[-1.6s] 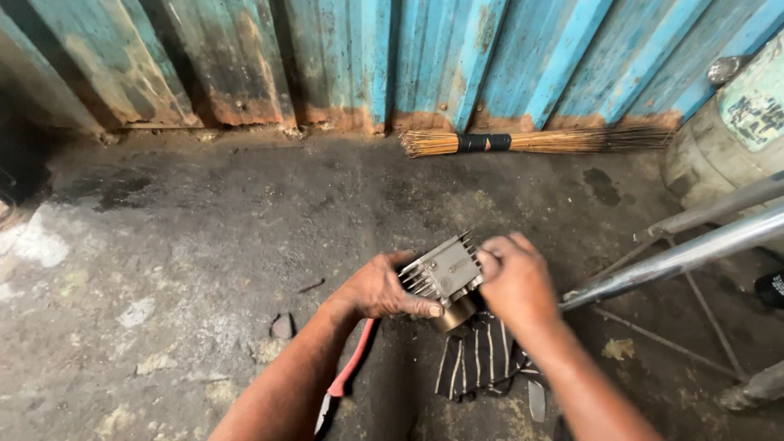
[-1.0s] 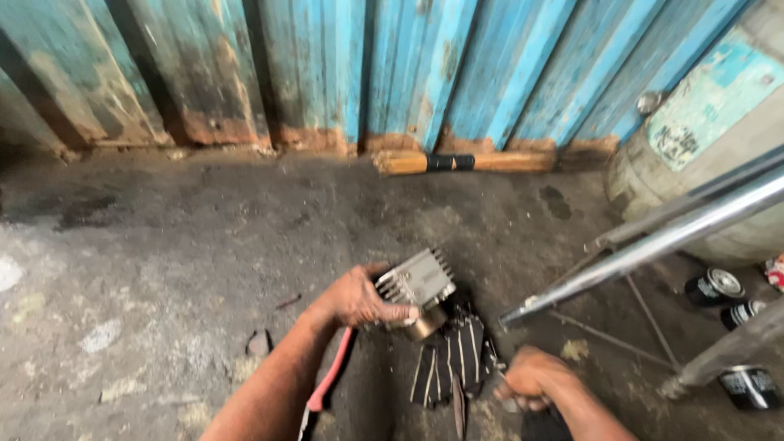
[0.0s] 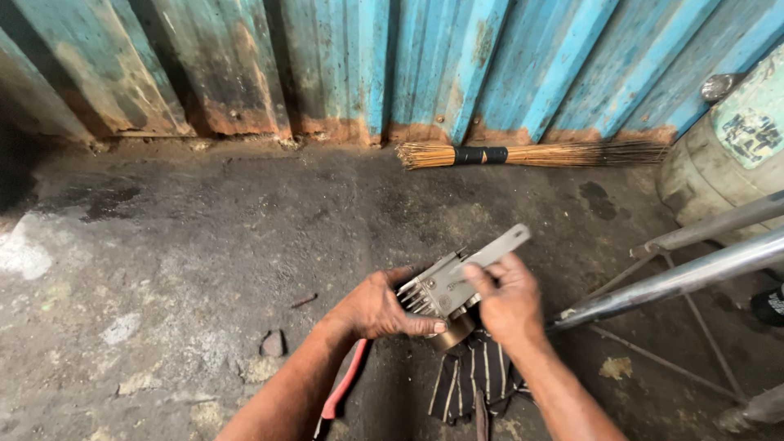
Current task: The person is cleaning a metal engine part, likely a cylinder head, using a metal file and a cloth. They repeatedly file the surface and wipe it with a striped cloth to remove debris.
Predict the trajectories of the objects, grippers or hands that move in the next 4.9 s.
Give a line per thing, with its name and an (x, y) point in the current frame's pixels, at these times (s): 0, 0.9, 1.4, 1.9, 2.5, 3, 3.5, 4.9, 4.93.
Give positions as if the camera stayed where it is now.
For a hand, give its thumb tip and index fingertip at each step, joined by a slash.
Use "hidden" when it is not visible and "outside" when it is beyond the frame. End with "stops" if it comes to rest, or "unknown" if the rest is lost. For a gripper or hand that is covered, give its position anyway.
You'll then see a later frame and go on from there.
flat metal file: (492, 252) (481, 255) (485, 256) (497, 274) (493, 277) (497, 278) (499, 273) (494, 289) (493, 287)
right hand: (467, 272)/(470, 256) (460, 272)/(461, 254) (463, 273)/(464, 262) (463, 278)/(463, 270) (463, 280)/(461, 274) (465, 281)/(462, 272) (469, 276)/(468, 269) (462, 282)/(465, 279) (462, 281)/(466, 279)

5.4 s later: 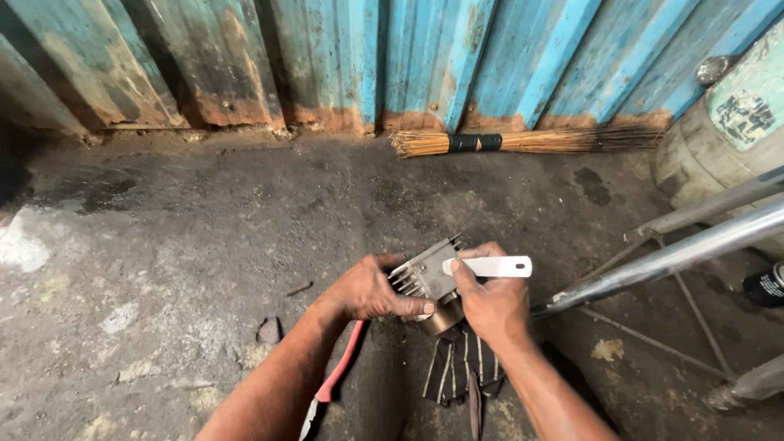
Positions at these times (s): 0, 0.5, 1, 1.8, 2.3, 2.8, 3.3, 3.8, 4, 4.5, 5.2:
flat metal file: (488, 266) (488, 262) (489, 261) hidden hidden (537, 367) stops
black striped cloth: (466, 363) (466, 363) (466, 363) (466, 363) (478, 265) (481, 258) (467, 272) (492, 271) (503, 238) (515, 335) (540, 350)
right hand: (457, 264)/(463, 262) (458, 267)/(461, 261) (458, 261)/(461, 256) (487, 342)/(516, 342) (439, 285)/(431, 268) (425, 285)/(430, 269) (467, 276)/(492, 246) (493, 263)/(499, 242) (499, 237)/(508, 249) (459, 260)/(459, 264) (491, 301)/(501, 306)

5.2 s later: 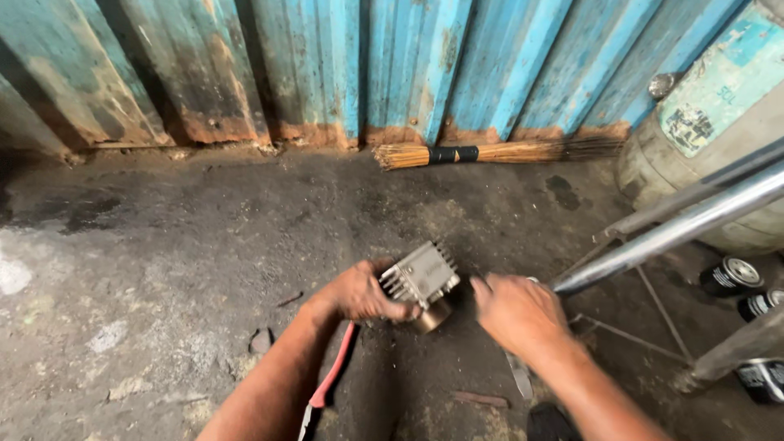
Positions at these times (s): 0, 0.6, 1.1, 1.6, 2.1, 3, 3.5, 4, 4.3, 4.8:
flat metal file: (519, 372) (519, 372) (482, 316) (432, 296) (430, 298) (428, 296) (428, 295) (429, 294) (429, 297) (435, 278)
black striped cloth: (521, 338) (552, 345) stops
right hand: (476, 303)/(485, 308) (489, 375)/(508, 356) (493, 326)/(491, 327) (435, 303)/(430, 278) (428, 304)/(422, 283) (428, 302)/(423, 281) (429, 302)/(424, 277) (426, 301)/(424, 279) (427, 304)/(423, 279) (438, 288)/(439, 262)

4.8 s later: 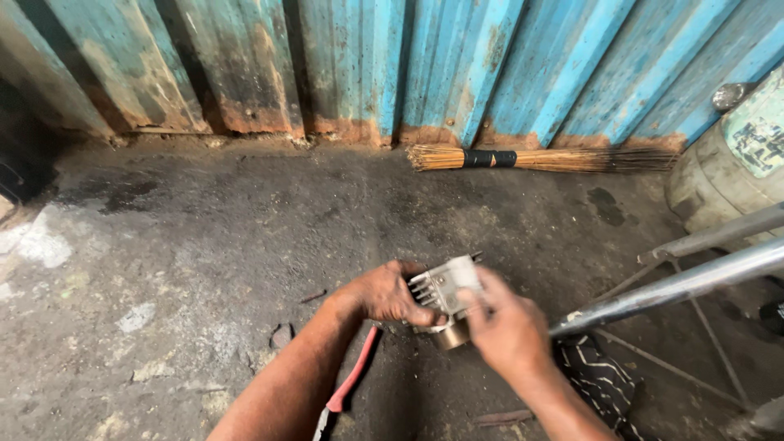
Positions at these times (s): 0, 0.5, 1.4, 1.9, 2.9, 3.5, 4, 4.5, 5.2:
finned metal engine cylinder: (448, 295) (453, 301) (449, 299) (445, 298) (445, 299) (446, 301) (445, 296) (448, 288) (459, 275)
flat metal file: (470, 288) (494, 256) (469, 263) (455, 256) (469, 250) (478, 260) (491, 280) (492, 292) (496, 295)
left hand: (436, 322)/(437, 289) (438, 329)/(444, 288) (437, 323)/(435, 292) (434, 321)/(432, 295) (436, 321)/(436, 293) (435, 323)/(435, 293) (436, 324)/(432, 292) (448, 320)/(441, 265) (470, 317)/(436, 253)
right hand: (468, 297)/(472, 270) (474, 266)/(482, 255) (461, 270)/(461, 263) (450, 267)/(452, 262) (451, 260)/(455, 260) (459, 274)/(465, 275) (460, 281)/(466, 277) (458, 279)/(467, 278) (467, 275)/(477, 283)

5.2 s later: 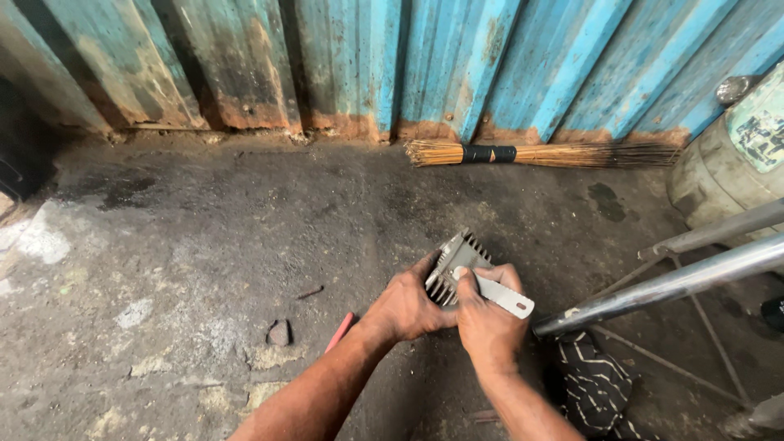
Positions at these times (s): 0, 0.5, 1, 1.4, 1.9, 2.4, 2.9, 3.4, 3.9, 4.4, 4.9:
finned metal engine cylinder: (457, 272) (454, 280) (456, 280) (455, 280) (456, 298) (451, 301) (453, 299) (453, 296) (454, 298) (444, 297) (456, 295)
flat metal file: (494, 292) (511, 277) (518, 263) (487, 273) (513, 260) (473, 277) (474, 271) (481, 265) (520, 262) (450, 281) (519, 260)
left hand: (468, 314)/(434, 249) (457, 320)/(442, 254) (457, 322)/(447, 260) (459, 323)/(442, 253) (427, 333)/(443, 292) (423, 332)/(436, 272) (431, 326)/(437, 285) (427, 328)/(439, 277) (429, 326)/(436, 273) (429, 329)/(442, 256) (433, 328)/(448, 275)
right hand: (465, 271)/(475, 280) (476, 272)/(483, 262) (502, 275)/(500, 256) (500, 282)/(492, 268) (534, 268)/(529, 259) (482, 290)/(457, 284) (495, 276)/(475, 266) (507, 269)/(494, 261) (537, 269)/(527, 260) (468, 289)/(450, 281) (521, 279)/(513, 267)

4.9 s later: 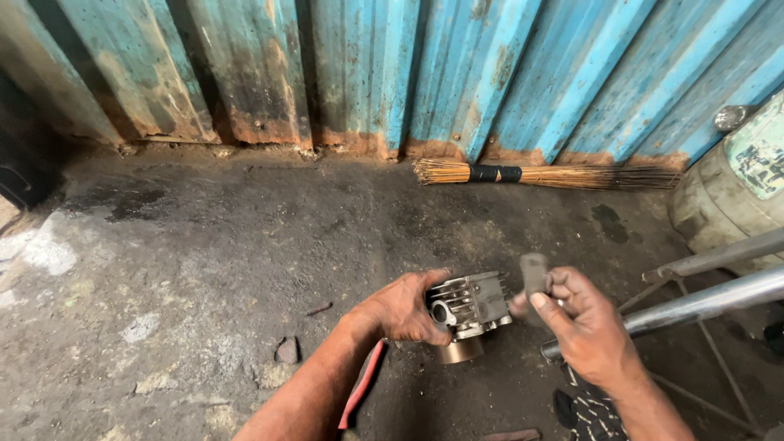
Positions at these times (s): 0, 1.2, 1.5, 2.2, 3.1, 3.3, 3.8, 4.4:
finned metal engine cylinder: (469, 312) (461, 315) (460, 315) (459, 314) (465, 307) (462, 307) (462, 300) (461, 298)
flat metal file: (533, 279) (498, 285) (482, 293) (486, 293) (532, 267) (506, 285) (478, 306) (460, 330)
right hand: (535, 299)/(527, 286) (499, 289)/(529, 263) (490, 295)/(512, 274) (488, 296)/(503, 281) (529, 275)/(582, 220) (507, 288)/(528, 261) (465, 307)/(485, 292) (462, 334)/(480, 323)

